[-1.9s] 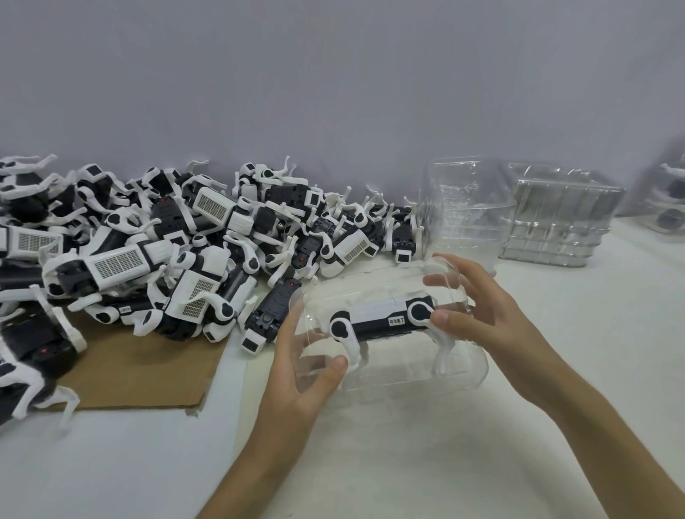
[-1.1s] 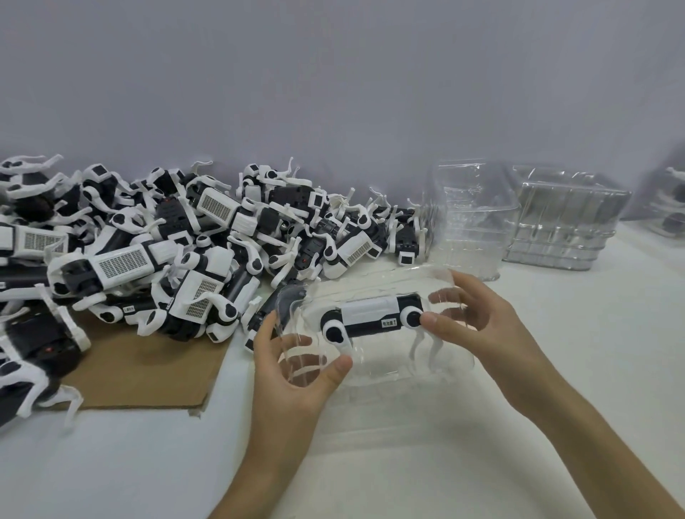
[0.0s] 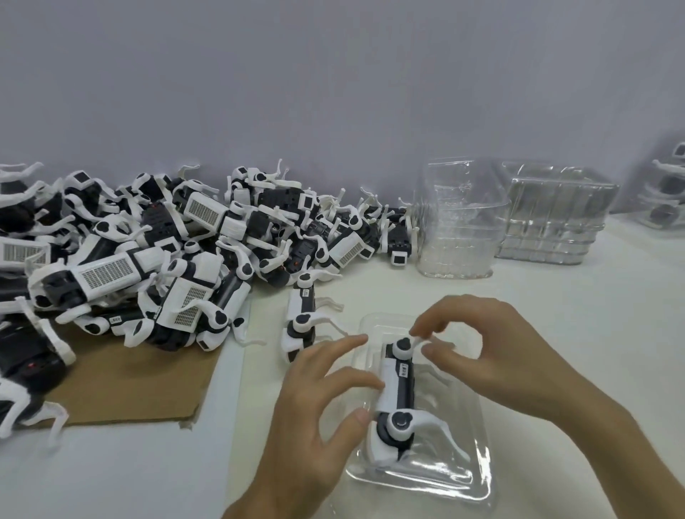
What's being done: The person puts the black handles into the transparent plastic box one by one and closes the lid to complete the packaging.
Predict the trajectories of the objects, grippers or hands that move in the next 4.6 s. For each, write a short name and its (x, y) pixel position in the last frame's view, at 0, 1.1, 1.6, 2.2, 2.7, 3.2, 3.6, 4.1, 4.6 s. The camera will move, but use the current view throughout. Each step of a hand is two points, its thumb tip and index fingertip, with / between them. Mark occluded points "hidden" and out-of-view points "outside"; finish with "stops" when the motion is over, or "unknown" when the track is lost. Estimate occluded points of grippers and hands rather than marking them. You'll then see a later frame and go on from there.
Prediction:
black and white robot dog toy: (396, 398) (396, 413) (406, 417) (408, 423) (418, 376) (416, 371) (446, 386) (475, 365) outside
clear plastic tray: (420, 412) (425, 424) (437, 437) (435, 437) (432, 402) (425, 398) (455, 410) (487, 390) outside
left hand: (370, 405)/(389, 383) (377, 421)/(414, 419) (395, 432)/(430, 428) (391, 433)/(427, 424) (377, 414)/(390, 371) (330, 368)/(330, 341) (350, 390)/(363, 342) (262, 371)/(290, 368) (282, 377)/(308, 375)
right hand: (420, 347)/(409, 339) (416, 422)/(408, 390) (415, 433)/(403, 391) (425, 415)/(434, 405) (437, 377)/(468, 373) (457, 338)/(431, 344) (424, 423)/(398, 364) (334, 367)/(351, 316) (573, 328)/(556, 311)

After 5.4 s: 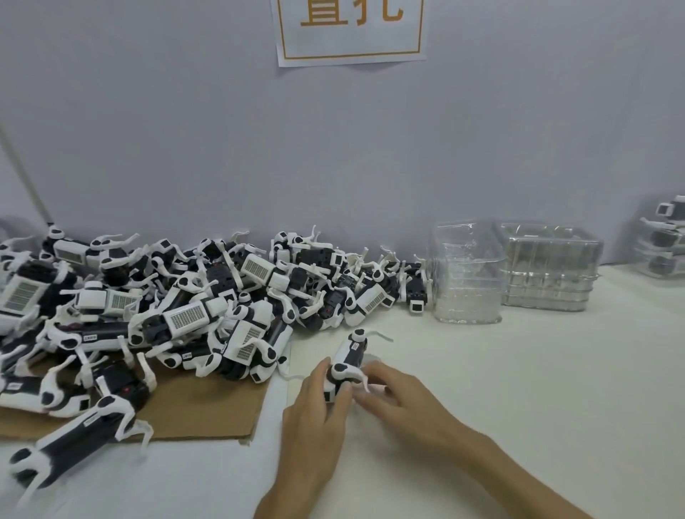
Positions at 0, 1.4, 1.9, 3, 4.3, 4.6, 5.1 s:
black and white robot dog toy: (346, 364) (325, 357) (320, 363) (297, 369) (392, 356) (389, 376) (389, 385)
clear plastic tray: (468, 246) (444, 238) (360, 340) (449, 353) (398, 437) (388, 433) (391, 425)
left hand: (348, 380)/(333, 350) (323, 381)/(314, 348) (320, 384)/(308, 359) (284, 378)/(283, 358) (330, 370)/(327, 347) (337, 377)/(338, 364) (333, 382)/(340, 363)
right hand: (354, 388)/(350, 383) (446, 282)/(439, 258) (424, 381)/(400, 372) (530, 339)/(497, 340) (420, 354)/(428, 335) (414, 366)/(417, 351) (425, 382)/(419, 361)

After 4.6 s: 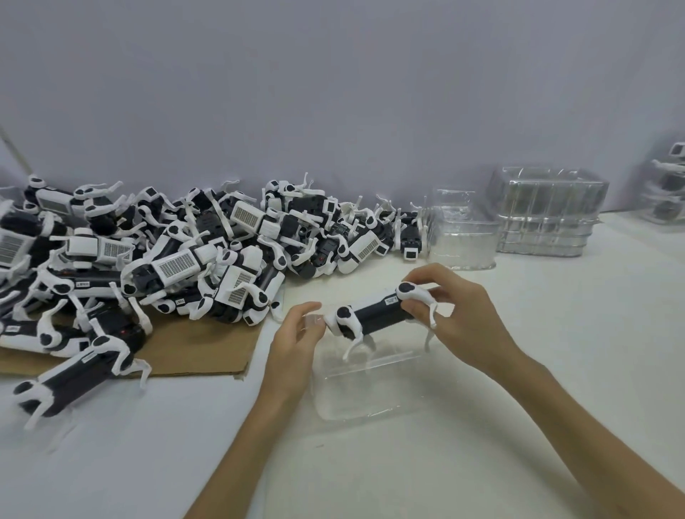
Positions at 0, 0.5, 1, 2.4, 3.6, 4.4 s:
black and white robot dog toy: (377, 315) (378, 323) (386, 336) (371, 294) (361, 305) (365, 302)
clear plastic tray: (375, 366) (377, 359) (377, 359) (371, 306) (363, 313) (366, 313)
left hand: (326, 317)/(327, 305) (322, 321)/(330, 304) (322, 319)/(328, 305) (360, 336)/(307, 278) (345, 327)/(308, 299) (380, 339)/(325, 305)
right hand: (402, 304)/(404, 289) (413, 321)/(406, 299) (416, 328)/(396, 307) (413, 295)/(425, 254) (394, 305)/(417, 276) (368, 337)/(380, 327)

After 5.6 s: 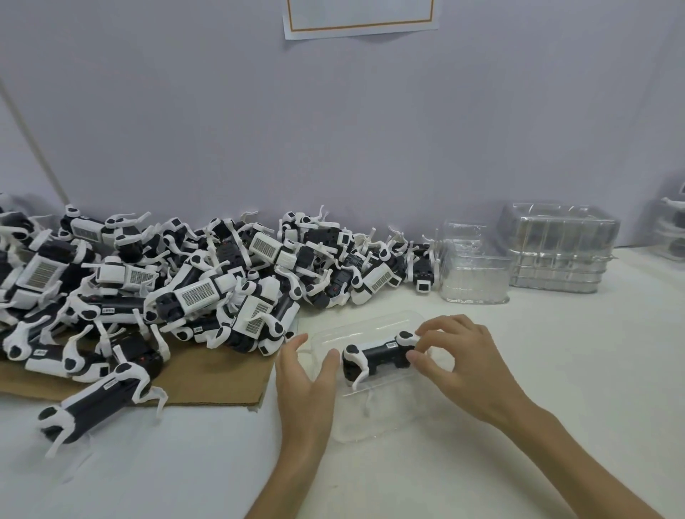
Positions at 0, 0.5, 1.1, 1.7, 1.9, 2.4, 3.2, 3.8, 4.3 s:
black and white robot dog toy: (379, 357) (439, 354) (491, 352) outside outside hidden hidden hidden hidden
clear plastic tray: (375, 375) (449, 373) (501, 370) outside outside hidden hidden hidden hidden
clear plastic tray: (474, 251) (474, 251) (474, 251) (474, 251) (474, 251) (471, 258) (388, 366) (388, 375) (391, 363)
left hand: (332, 350)/(309, 330) (388, 374)/(386, 351) (346, 367)/(363, 354) (355, 374)/(370, 360) (356, 378)/(372, 366) (355, 381)/(373, 375) (306, 347)/(296, 327) (337, 360)/(335, 337) (363, 371)/(359, 336)
right hand: (407, 351)/(415, 362) (444, 348)/(440, 354) (384, 354)/(398, 321) (516, 330)/(509, 314) (496, 322)/(492, 299) (474, 267)/(470, 254) (466, 361)/(436, 367) (446, 345)/(431, 340) (382, 383)/(384, 346)

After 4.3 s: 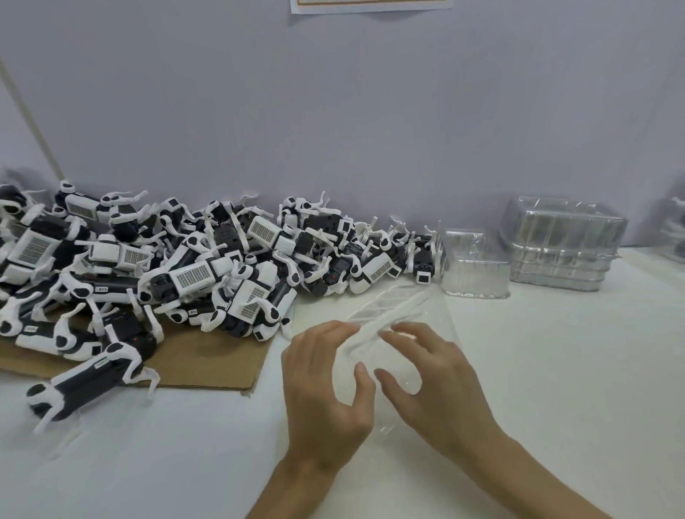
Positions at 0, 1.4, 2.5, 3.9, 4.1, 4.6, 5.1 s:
clear plastic tray: (387, 353) (376, 374) (385, 344) (385, 344) (385, 344) (385, 344) (445, 382)
black and white robot dog toy: (249, 300) (249, 300) (300, 293) (381, 358) (388, 363) (479, 282) (450, 312)
left hand: (359, 360)/(356, 325) (320, 339)/(323, 328) (329, 309)/(318, 297) (363, 341)/(370, 331) (373, 351)/(369, 326) (373, 370)/(377, 345) (389, 384)/(393, 357)
right hand: (377, 373)/(381, 336) (405, 382)/(392, 372) (378, 377)/(393, 300) (396, 378)/(382, 336) (391, 381)/(377, 331) (488, 279)/(463, 275) (447, 326)/(448, 296)

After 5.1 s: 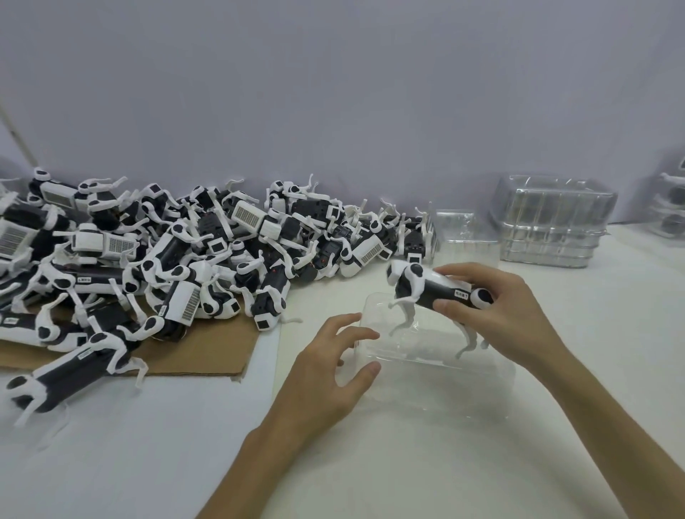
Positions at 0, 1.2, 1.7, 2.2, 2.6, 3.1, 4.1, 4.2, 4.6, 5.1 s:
clear plastic tray: (433, 358) (407, 337) (406, 338) (405, 337) (405, 335) (385, 324) (334, 313) (346, 308) (380, 322) (378, 317)
black and white robot dog toy: (439, 291) (406, 317) (403, 318) (400, 319) (399, 318) (383, 317) (346, 300) (348, 302) (386, 315) (385, 308)
left hand: (379, 364)/(382, 337) (367, 350)/(362, 331) (364, 345)/(368, 337) (365, 346)/(371, 336) (366, 348)/(371, 338) (349, 321)/(311, 296) (337, 311)/(314, 324) (336, 313)/(321, 324) (394, 344)/(358, 331) (385, 333)/(349, 333)
right hand: (437, 304)/(437, 274) (462, 286)/(453, 298) (449, 302)/(443, 310) (444, 301)/(443, 307) (444, 296)/(441, 309) (425, 309)/(428, 260) (400, 314)/(415, 293) (383, 329)/(396, 314) (379, 337)/(394, 330) (381, 335)/(397, 328)

